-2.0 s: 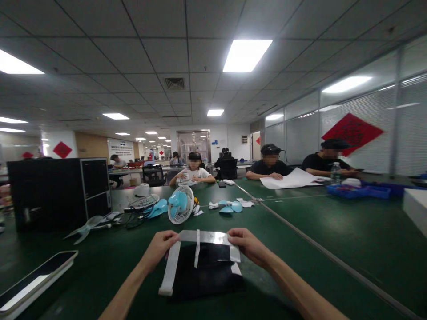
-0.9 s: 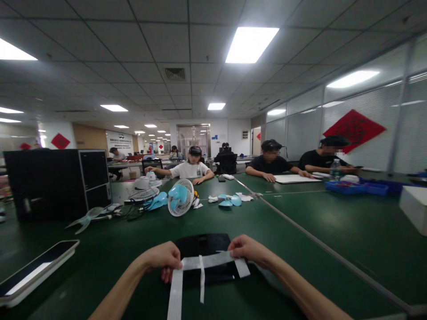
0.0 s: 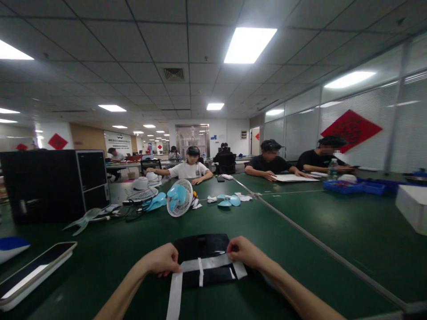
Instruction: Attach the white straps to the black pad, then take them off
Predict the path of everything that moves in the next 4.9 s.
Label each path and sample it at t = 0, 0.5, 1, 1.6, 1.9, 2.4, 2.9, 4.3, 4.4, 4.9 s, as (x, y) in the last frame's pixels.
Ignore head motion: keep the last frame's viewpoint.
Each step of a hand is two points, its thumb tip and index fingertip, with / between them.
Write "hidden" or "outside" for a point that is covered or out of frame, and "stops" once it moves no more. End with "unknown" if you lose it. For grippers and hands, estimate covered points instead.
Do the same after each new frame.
left hand: (181, 270)/(176, 270) (190, 267)/(201, 267) (195, 265)/(200, 268) (197, 265)/(200, 268) (198, 265)/(199, 267) (199, 264)/(199, 267) (201, 276)/(197, 267) (193, 263)/(199, 266) (193, 265)/(200, 266) (183, 268)/(194, 264)
right hand: (231, 256)/(227, 256) (228, 256)/(224, 254) (205, 283)/(202, 286) (208, 277)/(208, 286) (207, 289)/(208, 297) (203, 292)/(205, 302) (204, 296)/(205, 308) (202, 278)/(200, 280) (205, 271)/(202, 273) (231, 261)/(223, 267)

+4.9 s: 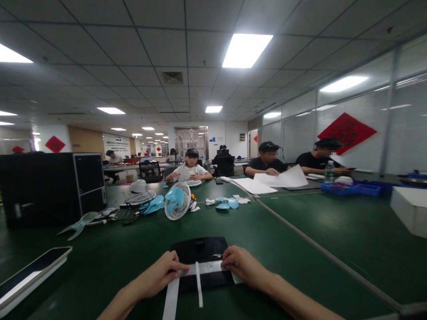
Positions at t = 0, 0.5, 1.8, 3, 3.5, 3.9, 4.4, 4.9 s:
white straps: (197, 268) (198, 269) (197, 268) (272, 230) (285, 239) (285, 239) (285, 238) (280, 232)
black pad: (201, 261) (201, 261) (199, 264) (282, 236) (296, 244) (301, 245) stops
left hand: (181, 273)/(191, 268) (177, 274)/(185, 268) (151, 249)/(152, 250) (139, 247)/(139, 252) stops
right hand: (228, 265)/(221, 271) (231, 266)/(225, 270) (201, 250)/(197, 242) (286, 222)/(285, 223) (303, 233)/(305, 237) (309, 252)/(315, 257) (307, 254)/(305, 249) (290, 238)/(286, 241)

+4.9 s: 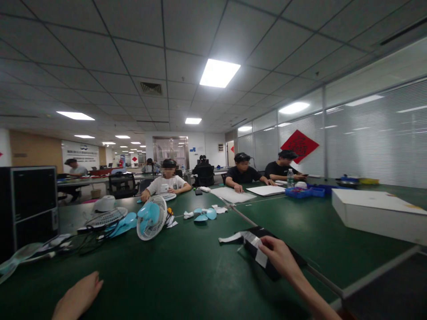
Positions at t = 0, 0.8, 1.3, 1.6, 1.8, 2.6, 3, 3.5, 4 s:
white straps: (251, 238) (224, 244) stops
black pad: (271, 250) (271, 250) (267, 249) (266, 250) (267, 249) (193, 273) (176, 281) (174, 285) (173, 277)
left hand: (99, 281)/(97, 288) (99, 281)/(98, 286) (100, 279)/(99, 288) (99, 281)/(97, 289) (99, 280)/(98, 287) (125, 267)/(125, 266) (143, 274)/(141, 258) (151, 287)/(151, 263) (151, 279)/(148, 259)
right hand: (259, 243)/(256, 246) (242, 260)/(238, 264) (272, 237)/(274, 237) (272, 237)/(274, 241) (275, 235)/(276, 240) (195, 248)/(194, 245) (175, 262)/(174, 258) (175, 264)/(172, 256) (228, 242)/(224, 239)

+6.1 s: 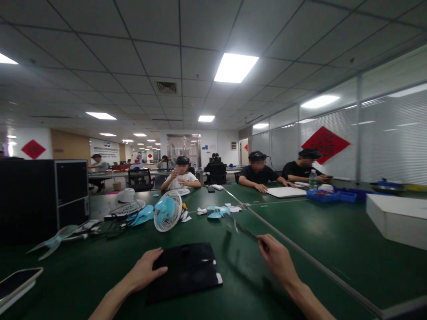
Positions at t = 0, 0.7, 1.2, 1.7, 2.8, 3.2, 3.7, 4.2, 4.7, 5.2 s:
white straps: (242, 229) (184, 252) (184, 269) (183, 272) stops
left hand: (166, 267)/(163, 250) (166, 254)/(162, 264) (168, 272)/(159, 282) (169, 275)/(158, 285) (164, 277)/(156, 284) (162, 278)/(154, 283) (167, 275)/(180, 277) (172, 276)/(180, 279) (174, 274)/(185, 276) (176, 274)/(184, 277)
right hand: (259, 242)/(254, 241) (214, 251)/(212, 252) (215, 260)/(212, 260) (213, 264)/(209, 263) (212, 264)/(209, 264) (213, 266)/(210, 264) (213, 266)/(209, 265) (182, 298)/(180, 293) (186, 295)/(184, 303) (182, 300)/(179, 301)

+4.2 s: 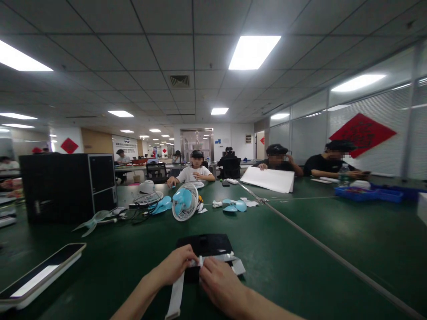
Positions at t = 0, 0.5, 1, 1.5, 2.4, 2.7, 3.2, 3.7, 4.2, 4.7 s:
left hand: (192, 262)/(200, 266) (194, 261)/(205, 264) (196, 261)/(203, 264) (196, 261)/(203, 265) (197, 260)/(201, 269) (196, 260)/(201, 267) (197, 261)/(203, 266) (188, 264)/(194, 266) (181, 267)/(183, 270) (171, 247)/(168, 253)
right hand: (203, 283)/(200, 279) (207, 281)/(205, 288) (203, 285)/(200, 286) (203, 291)/(202, 296) (202, 277)/(197, 279) (202, 284)/(200, 288) (218, 263)/(211, 267) (233, 265)/(223, 270) (235, 266)/(224, 269) (225, 248)/(220, 245)

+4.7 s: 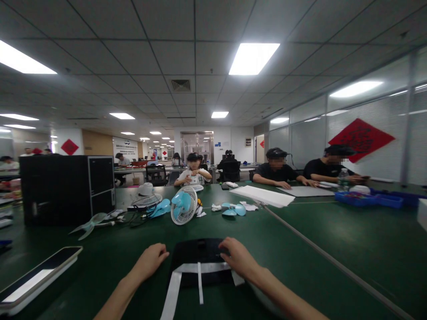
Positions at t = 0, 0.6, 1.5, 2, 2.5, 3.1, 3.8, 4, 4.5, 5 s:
white straps: (199, 268) (199, 269) (301, 253) (301, 256) (301, 256) (296, 251) (250, 232) (249, 236) stops
black pad: (202, 261) (203, 263) (314, 258) (320, 265) (320, 265) (320, 265) (320, 265) (320, 265) (319, 264) (320, 260)
right hand: (223, 253)/(219, 250) (203, 248)/(201, 244) (317, 242)/(316, 246) unknown

